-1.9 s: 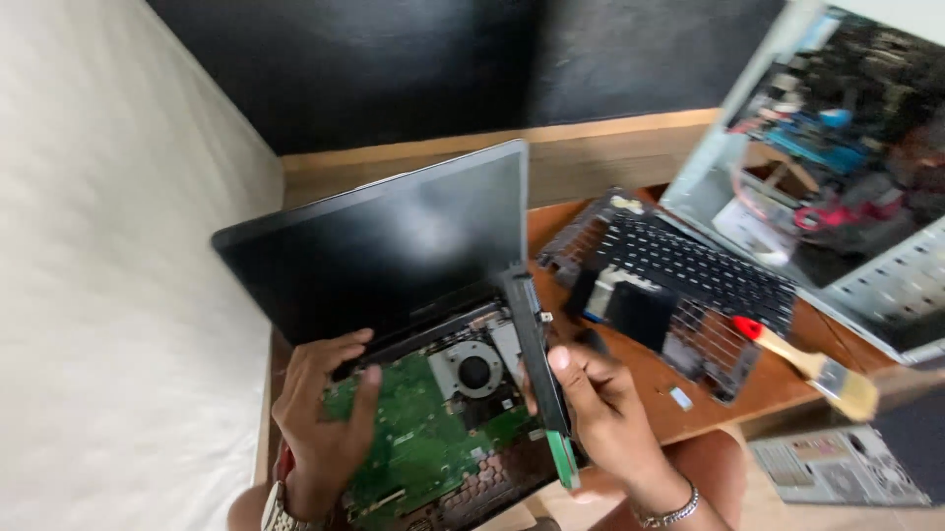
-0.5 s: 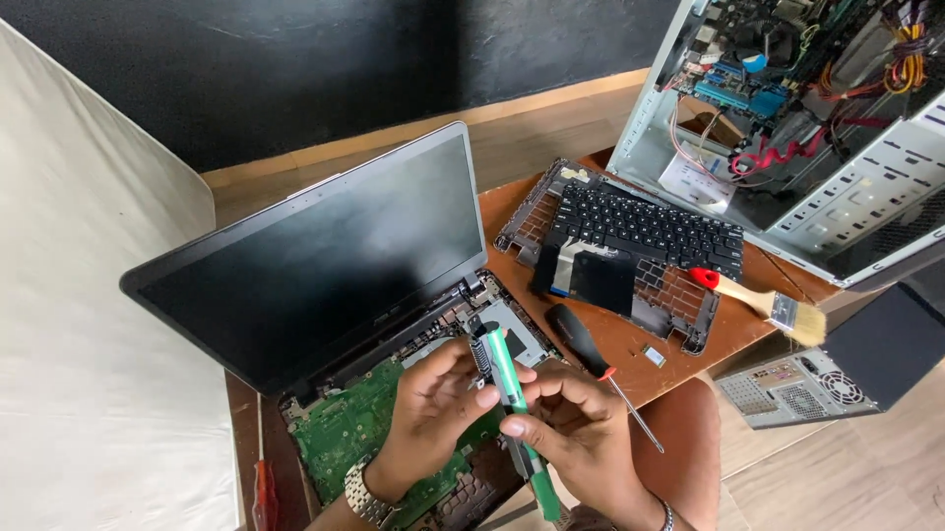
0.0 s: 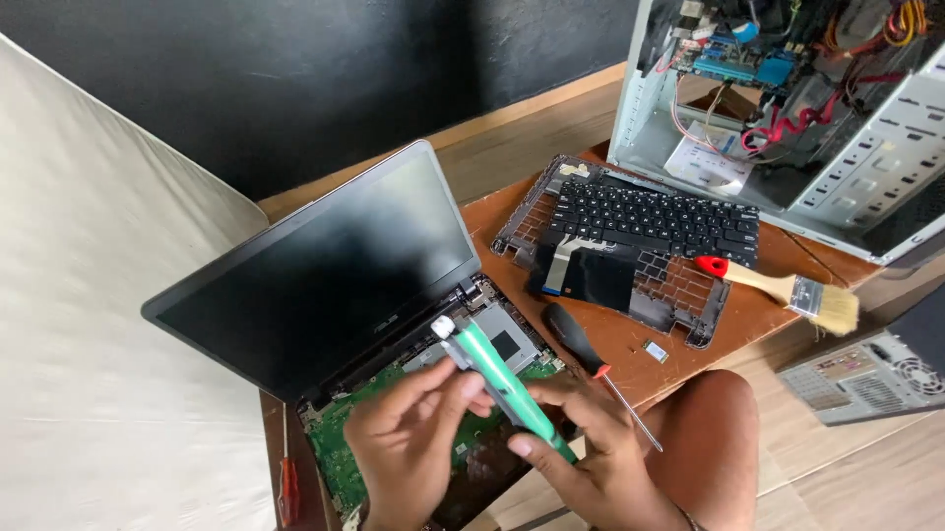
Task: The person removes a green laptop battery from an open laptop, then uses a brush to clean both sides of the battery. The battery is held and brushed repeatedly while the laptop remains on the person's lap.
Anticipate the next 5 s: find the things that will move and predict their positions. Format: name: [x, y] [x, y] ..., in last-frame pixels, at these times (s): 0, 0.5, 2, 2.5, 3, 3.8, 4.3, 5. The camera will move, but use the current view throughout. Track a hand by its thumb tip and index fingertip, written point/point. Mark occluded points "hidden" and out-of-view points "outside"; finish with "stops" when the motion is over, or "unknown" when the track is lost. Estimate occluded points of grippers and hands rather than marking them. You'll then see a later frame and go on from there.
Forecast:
green and black laptop battery: [509, 395] [558, 358] [503, 410] [511, 391] [578, 384] [537, 366] [534, 405] [527, 412]
wooden paintbrush with red tip: [778, 289] [778, 289] [604, 433] [571, 467] [696, 357] [625, 467] [646, 432] [693, 398]
left hand: [474, 386]/[461, 363] [537, 360]/[485, 296] [494, 398]/[502, 349] [497, 387]/[509, 340] [572, 355]/[564, 308] [529, 335]/[540, 308] [525, 400]/[549, 361] [534, 429]/[514, 356]
right hand: [512, 441]/[521, 389] [596, 427]/[594, 384] [586, 397]/[542, 431] [688, 382]/[529, 466] [666, 317]/[648, 350] [633, 431]/[595, 427] [600, 430]/[591, 394] [624, 377]/[610, 355]

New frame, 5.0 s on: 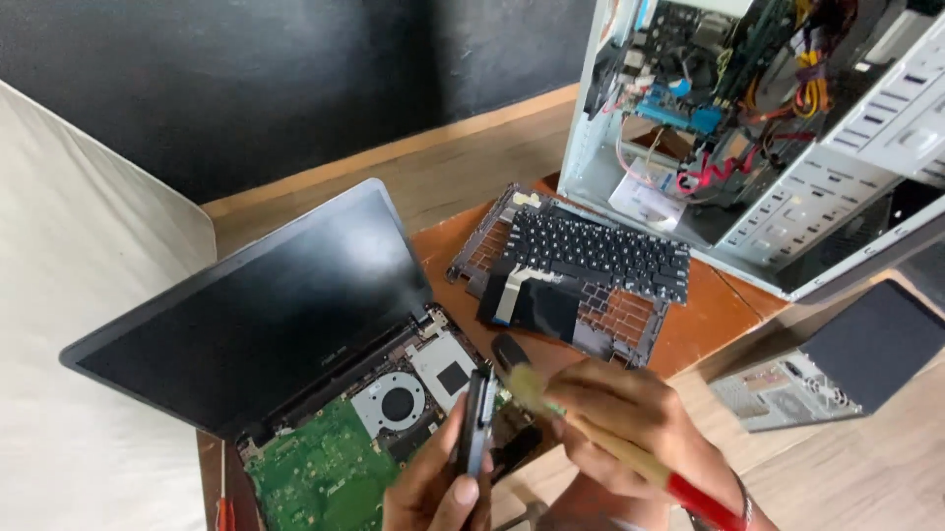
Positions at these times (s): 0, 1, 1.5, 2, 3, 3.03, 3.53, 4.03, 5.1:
green and black laptop battery: [471, 457] [466, 464] [459, 454] [462, 462] [471, 426] [469, 429] [461, 427] [464, 454] [451, 487]
wooden paintbrush with red tip: [620, 450] [557, 468] [520, 522] [545, 515] [589, 496] [585, 518] [577, 522] [572, 528] [552, 471]
left hand: [477, 476]/[461, 399] [437, 427]/[477, 427] [424, 411]/[489, 416] [453, 407]/[474, 427] [468, 388]/[481, 355] [467, 390]/[480, 358] [438, 392]/[473, 395] [465, 418]/[469, 406] [427, 434]/[470, 411]
right hand: [560, 428]/[548, 406] [548, 440]/[501, 455] [471, 508]/[486, 502] [547, 474]/[508, 451] [515, 499]/[511, 464] [513, 526]/[504, 491] outside/[502, 504] outside/[495, 512] [491, 487]/[474, 460]

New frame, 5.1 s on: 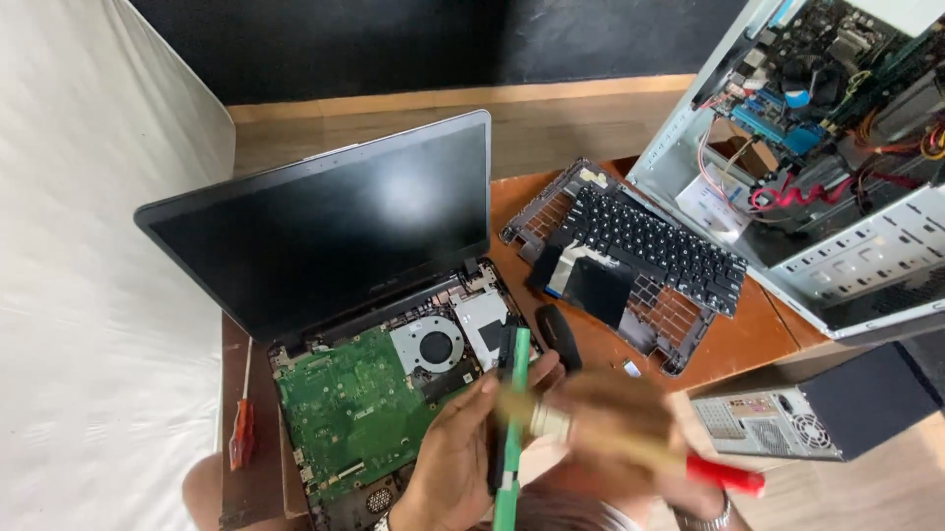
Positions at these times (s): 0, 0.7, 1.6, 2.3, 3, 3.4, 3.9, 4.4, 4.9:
green and black laptop battery: [509, 435] [507, 429] [525, 461] [522, 451] [620, 396] [613, 396] [509, 407] [516, 421] [515, 413]
wooden paintbrush with red tip: [623, 442] [590, 485] [615, 477] [633, 478] [636, 284] [645, 295] [663, 454] [609, 488] [601, 472]
left hand: [496, 379]/[538, 368] [499, 398]/[514, 384] [494, 381]/[558, 410] [488, 377]/[562, 413] [592, 476]/[612, 402] [661, 499]/[616, 394] [541, 403]/[525, 363] [534, 416]/[520, 366] [535, 431]/[530, 374]
right hand: [553, 444]/[542, 415] [547, 480]/[541, 452] [569, 470]/[569, 452] [583, 458]/[560, 442] [616, 270]/[592, 274] [627, 283]/[612, 272] [579, 423]/[589, 384] [561, 477]/[558, 435] [537, 462]/[545, 473]

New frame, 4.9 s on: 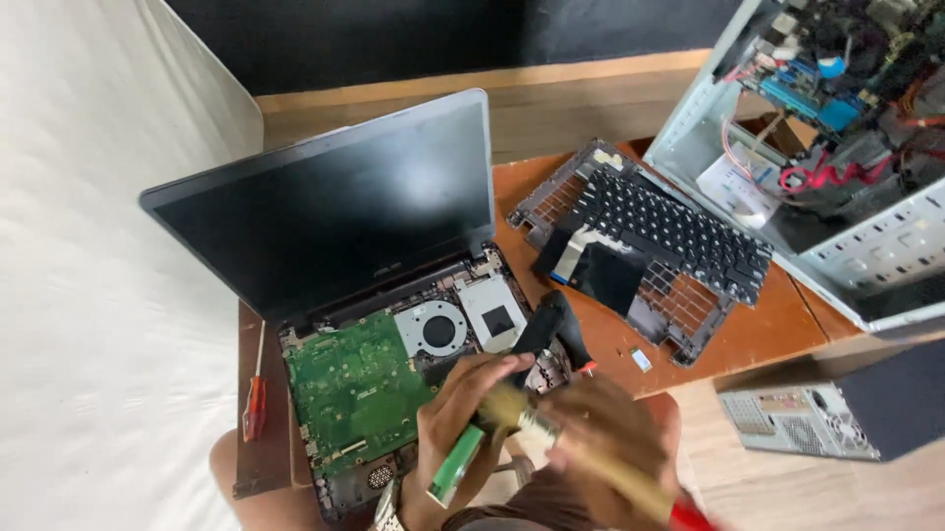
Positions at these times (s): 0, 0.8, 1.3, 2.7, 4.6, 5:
green and black laptop battery: [498, 398] [485, 418] [478, 429] [499, 414] [460, 412] [454, 420]
wooden paintbrush with red tip: [594, 460] [556, 508] [591, 456] [482, 517] [573, 445] [594, 432]
left hand: [516, 417]/[515, 360] [519, 416]/[491, 356] [513, 429]/[465, 363] [522, 424]/[498, 356] [491, 409]/[483, 380] [488, 406]/[479, 405]
right hand: [527, 448]/[537, 459] [505, 505]/[514, 489] [549, 447]/[540, 422] [508, 519]/[503, 497] [530, 449]/[543, 416] [563, 419]/[588, 408]

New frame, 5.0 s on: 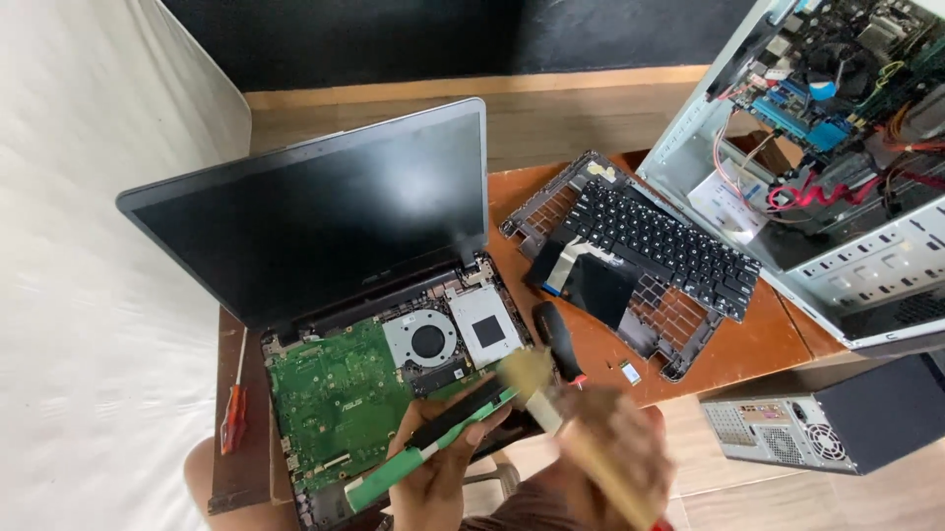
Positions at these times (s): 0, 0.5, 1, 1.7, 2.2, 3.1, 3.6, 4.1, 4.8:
green and black laptop battery: [442, 437] [437, 441] [450, 436] [440, 411] [469, 457] [427, 472] [425, 439] [453, 421] [464, 376]
wooden paintbrush with red tip: [583, 450] [617, 442] [560, 463] [642, 418] [665, 452] [621, 459] [593, 444] [622, 459] [567, 462]
left hand: [476, 422]/[467, 421] [476, 421]/[459, 418] [486, 426]/[457, 423] [453, 415]/[452, 393] [544, 473]/[496, 434] [507, 471]/[466, 449] [497, 454]/[464, 424] [520, 436]/[483, 409] [515, 390]/[432, 312]
right hand: [552, 436]/[578, 425] [577, 394]/[586, 380] [545, 440]/[548, 421] [610, 423]/[599, 370] [609, 433]/[594, 437] [575, 439]/[560, 426] [563, 422]/[548, 415] [569, 445]/[571, 417] [522, 457]/[523, 444]

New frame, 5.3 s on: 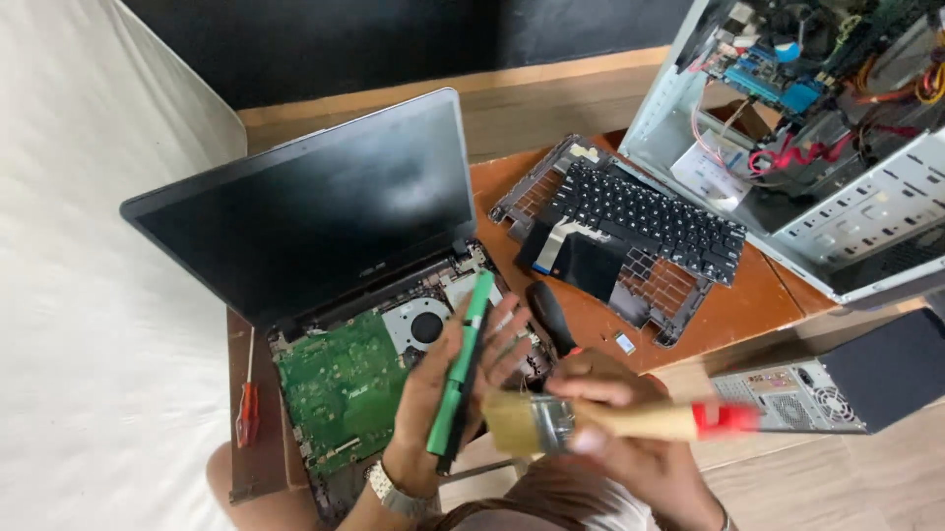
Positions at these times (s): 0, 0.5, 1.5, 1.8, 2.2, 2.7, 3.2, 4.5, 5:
green and black laptop battery: [462, 369] [478, 385] [496, 422] [499, 416] [521, 400] [493, 372] [501, 365] [492, 385] [502, 378]
wooden paintbrush with red tip: [620, 422] [527, 497] [599, 428] [705, 383] [602, 371] [663, 361] [533, 467] [622, 394] [591, 443]
left hand: [460, 329]/[481, 283] [432, 338]/[514, 315] [507, 454]/[506, 341] [511, 454]/[500, 340] [526, 465]/[518, 364] [476, 438]/[487, 363] [492, 462]/[483, 365] [470, 473]/[497, 358] [480, 455]/[487, 361]
right hand: [572, 432]/[552, 385] [477, 463]/[474, 444] [559, 396]/[573, 371] [646, 317]/[629, 321] [569, 340]/[562, 344] [711, 354]/[621, 323] [486, 404]/[471, 375] [587, 383]/[577, 362] [464, 369]/[467, 343]

